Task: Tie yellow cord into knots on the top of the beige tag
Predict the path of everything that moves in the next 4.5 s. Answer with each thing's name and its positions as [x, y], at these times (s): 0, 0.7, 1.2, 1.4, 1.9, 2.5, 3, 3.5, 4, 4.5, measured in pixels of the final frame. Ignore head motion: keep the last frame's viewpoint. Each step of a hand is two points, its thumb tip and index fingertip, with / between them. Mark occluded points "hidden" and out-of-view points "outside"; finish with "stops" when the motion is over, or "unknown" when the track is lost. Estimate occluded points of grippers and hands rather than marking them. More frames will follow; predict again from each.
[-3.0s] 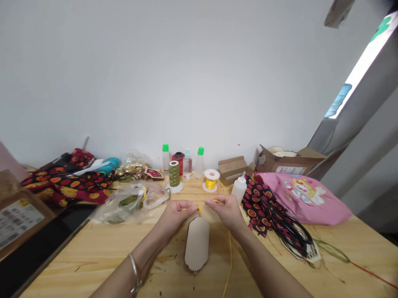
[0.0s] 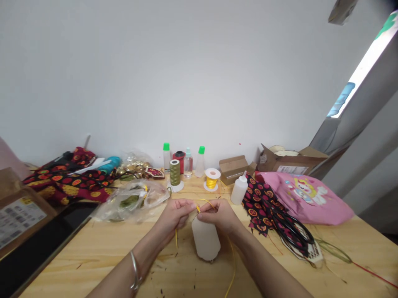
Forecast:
beige tag: [206, 238] [211, 238] [211, 234] [215, 236] [212, 232] [212, 232] [215, 240] stops
left hand: [196, 204]/[196, 212] [199, 206]/[197, 213] [196, 203]/[194, 214] [200, 206]/[200, 217] [199, 206]/[203, 212] [199, 205]/[200, 211] [198, 207]/[200, 214] [200, 208]/[196, 221] [199, 208]/[200, 215] [198, 208]/[198, 201]
right hand: [198, 217]/[199, 214] [199, 210]/[203, 219] [201, 208]/[202, 212] [207, 199]/[205, 209] [209, 197]/[207, 206] [215, 199]/[207, 198] [200, 213]/[194, 202] [200, 211]/[200, 213] stops

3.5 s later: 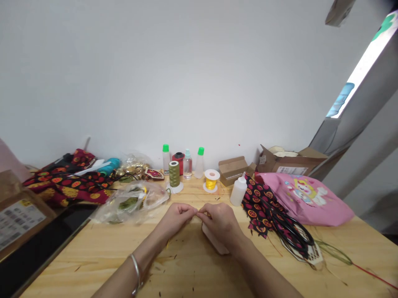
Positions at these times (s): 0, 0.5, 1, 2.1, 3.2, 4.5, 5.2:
beige tag: [215, 243] [215, 243] [214, 240] [217, 236] [217, 235] [214, 232] [214, 228]
left hand: [199, 209]/[195, 223] [198, 210]/[200, 217] [197, 209]/[197, 203] [198, 213]/[196, 206] [200, 212]/[203, 215] [200, 212]/[204, 214] [202, 213]/[203, 209]
right hand: [199, 213]/[200, 214] [200, 213]/[199, 215] [198, 212]/[197, 214] [258, 191]/[240, 216] [211, 205]/[208, 209] [206, 200]/[204, 194] [209, 199]/[220, 209]

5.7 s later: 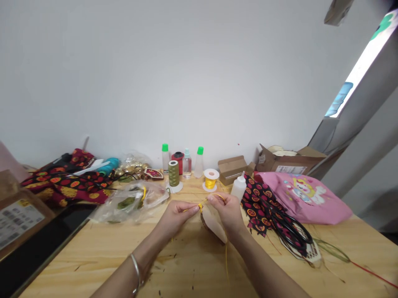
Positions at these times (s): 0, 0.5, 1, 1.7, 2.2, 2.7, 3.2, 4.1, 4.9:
beige tag: [213, 225] [215, 232] [214, 232] [213, 226] [211, 228] [211, 225] [210, 226] [189, 241] [191, 238]
left hand: [200, 209]/[206, 209] [201, 212]/[205, 211] [203, 211]/[208, 210] [200, 206]/[206, 208] [202, 209]/[206, 212] [200, 207]/[204, 204] [200, 208]/[203, 207] [198, 208]/[200, 206] [196, 207]/[199, 202]
right hand: [209, 197]/[214, 206] [206, 199]/[209, 211] [205, 201]/[207, 212] [208, 198]/[215, 207] [206, 198]/[216, 209] [207, 198]/[210, 207] [206, 199]/[205, 205] [200, 211]/[206, 220] [201, 208]/[206, 217]

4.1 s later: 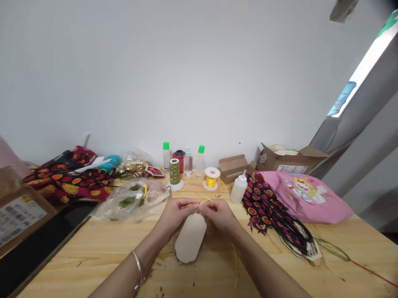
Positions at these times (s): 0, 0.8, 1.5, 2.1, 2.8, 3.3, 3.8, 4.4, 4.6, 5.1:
left hand: [199, 206]/[201, 204] [197, 205]/[200, 200] [198, 207]/[198, 206] [200, 210]/[201, 209] [201, 211]/[200, 213] stops
right hand: [201, 208]/[207, 218] [202, 205]/[207, 215] [199, 213]/[205, 223] [205, 200]/[207, 211] [211, 196]/[215, 206] [211, 194]/[214, 205] [213, 194]/[217, 202] [201, 212]/[192, 203] [201, 210]/[195, 203] [200, 208]/[199, 206]

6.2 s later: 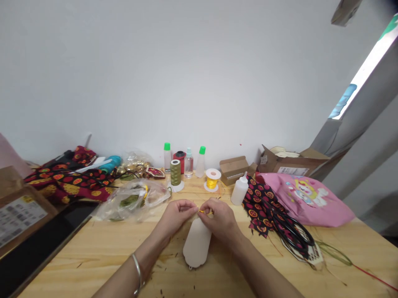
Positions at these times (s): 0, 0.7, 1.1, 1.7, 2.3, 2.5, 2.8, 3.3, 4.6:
right hand: [202, 212]/[201, 212] [202, 208]/[199, 212] [199, 209]/[196, 211] [201, 209]/[200, 210] [232, 195]/[232, 206] [232, 187]/[224, 204] [202, 212]/[204, 220] [209, 201]/[207, 207] [218, 192]/[215, 195]

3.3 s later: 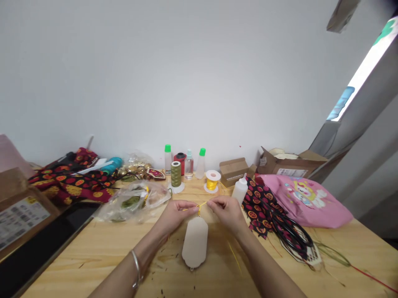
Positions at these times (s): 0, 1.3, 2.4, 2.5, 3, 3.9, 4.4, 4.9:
beige tag: [195, 243] [196, 245] [197, 250] [197, 250] [198, 246] [198, 245] [199, 245] [201, 260]
yellow cord: [200, 208] [199, 210] [201, 213] [201, 214] [201, 211] [200, 210] [200, 210] [201, 218]
left hand: [199, 209]/[199, 209] [201, 212]/[201, 217] [201, 213]/[201, 220] [200, 211]/[199, 221] [199, 208]/[190, 222] [199, 209]/[200, 215] [200, 210]/[203, 213] [201, 216]/[200, 221]
right hand: [209, 203]/[207, 208] [218, 194]/[215, 196] [203, 209]/[201, 214] [204, 208]/[202, 213] [206, 206]/[206, 213] [206, 206]/[205, 212] [199, 211]/[205, 220] [200, 222]/[213, 228]

